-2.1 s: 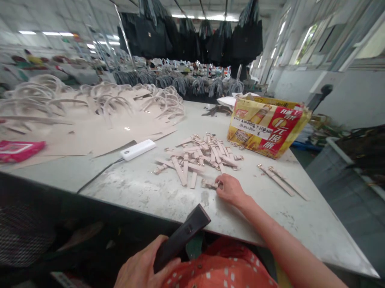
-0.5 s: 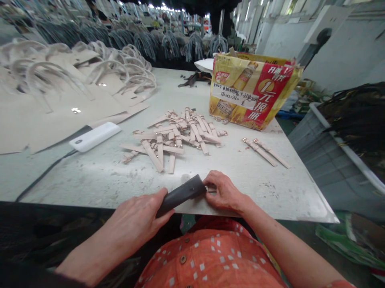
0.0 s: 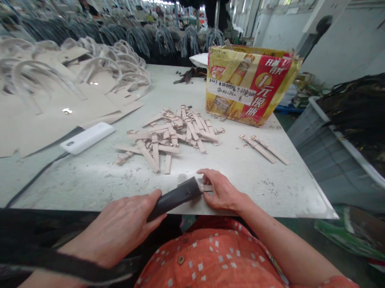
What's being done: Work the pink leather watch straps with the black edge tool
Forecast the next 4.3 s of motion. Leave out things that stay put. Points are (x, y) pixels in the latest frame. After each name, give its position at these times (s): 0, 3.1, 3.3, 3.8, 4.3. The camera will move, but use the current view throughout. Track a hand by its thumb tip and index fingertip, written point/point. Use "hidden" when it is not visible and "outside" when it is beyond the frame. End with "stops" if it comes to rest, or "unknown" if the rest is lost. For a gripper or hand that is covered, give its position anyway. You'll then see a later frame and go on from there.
black edge tool: (174, 198) hidden (172, 183) (167, 199) (160, 190)
pink leather strap with buckle: (208, 188) (204, 189) (201, 188) (205, 189) (199, 187)
right hand: (206, 195)/(195, 176) (200, 192)/(197, 193) (203, 193)/(199, 190) (202, 193)/(199, 190) (198, 189)/(198, 188)

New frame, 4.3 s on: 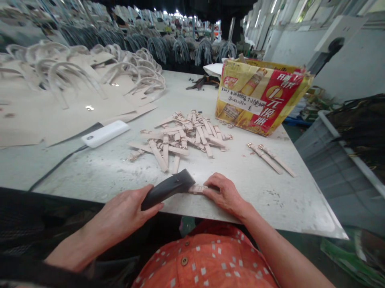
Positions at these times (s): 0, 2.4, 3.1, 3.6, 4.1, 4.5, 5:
black edge tool: (168, 189) (173, 208) (163, 207) (176, 198) (173, 201) (174, 199) (175, 196)
pink leather strap with buckle: (204, 190) (202, 196) (204, 195) (209, 195) (208, 196) (207, 197) (207, 193)
left hand: (161, 201)/(154, 203) (161, 233)/(156, 220) (155, 221)/(152, 219) (167, 212)/(163, 211) (164, 216)/(160, 216) unknown
right hand: (203, 191)/(203, 191) (200, 191)/(203, 196) (199, 187)/(199, 190) (202, 183)/(200, 189) (204, 184)/(198, 188) (207, 189)/(199, 187) (209, 193)/(200, 188)

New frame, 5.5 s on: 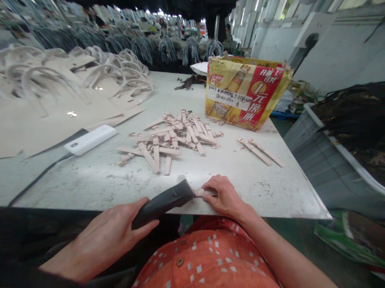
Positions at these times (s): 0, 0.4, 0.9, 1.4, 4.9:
black edge tool: (163, 203) (180, 192) (162, 201) (160, 197) (151, 208)
pink leather strap with buckle: (207, 193) (210, 192) (205, 192) (203, 191) (253, 153)
left hand: (157, 218)/(151, 219) (167, 205)/(164, 204) (154, 216)/(149, 216) (151, 213)/(149, 211) (144, 224)/(142, 219)
right hand: (204, 197)/(202, 194) (204, 196)/(201, 193) (206, 198)/(201, 192) (204, 197)/(201, 192) (226, 195)/(223, 196)

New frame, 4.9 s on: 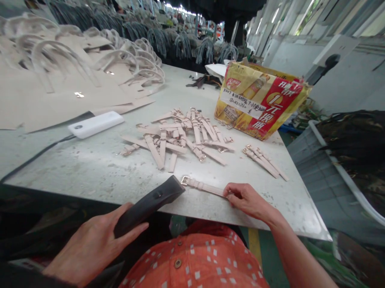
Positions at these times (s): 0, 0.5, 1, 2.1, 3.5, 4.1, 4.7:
black edge tool: (150, 205) (161, 196) (169, 195) (166, 190) (160, 195) (174, 191) (175, 189)
left hand: (143, 221)/(139, 215) (152, 210)/(144, 211) (158, 208)/(154, 207) (157, 201)/(152, 203) (153, 209)/(144, 211) (163, 203)/(159, 201) (168, 200)/(162, 198)
right hand: (230, 202)/(226, 202) (203, 191)/(200, 184) (204, 193)/(200, 190) (198, 190)/(196, 191) (198, 184)/(196, 188) (205, 193)/(202, 182) (204, 197)/(201, 180)

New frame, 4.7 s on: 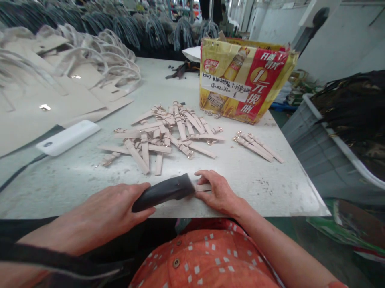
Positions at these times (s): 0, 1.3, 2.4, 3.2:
black edge tool: (164, 192) (175, 186) (153, 199) (144, 210)
pink leather strap with buckle: (204, 188) (208, 187) (200, 190) (197, 206)
left hand: (155, 206)/(153, 203) (164, 202)/(160, 200) (145, 217)/(139, 215) (137, 232)/(130, 229)
right hand: (198, 194)/(193, 178) (201, 192)/(198, 190) (197, 190)/(194, 189) (199, 203)/(199, 209)

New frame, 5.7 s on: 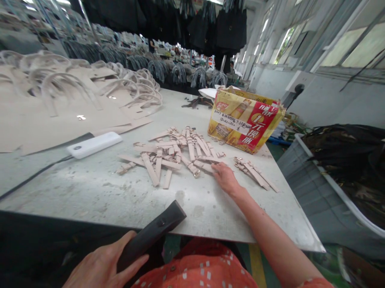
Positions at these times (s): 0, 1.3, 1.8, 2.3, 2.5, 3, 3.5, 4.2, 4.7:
black edge tool: hidden hidden (176, 204) (178, 209) (165, 210) (161, 223) (169, 218) stops
pink leather strap with buckle: (208, 168) (213, 205) (213, 205) (211, 201) (210, 206) (205, 210) stops
right hand: (213, 174)/(208, 171) (207, 212)/(202, 207) (203, 207)/(202, 205) (209, 205)/(207, 203) (206, 207)/(203, 206) (202, 213)/(201, 216) (207, 216)/(202, 213) (204, 214)/(201, 215) (207, 213)/(199, 212)

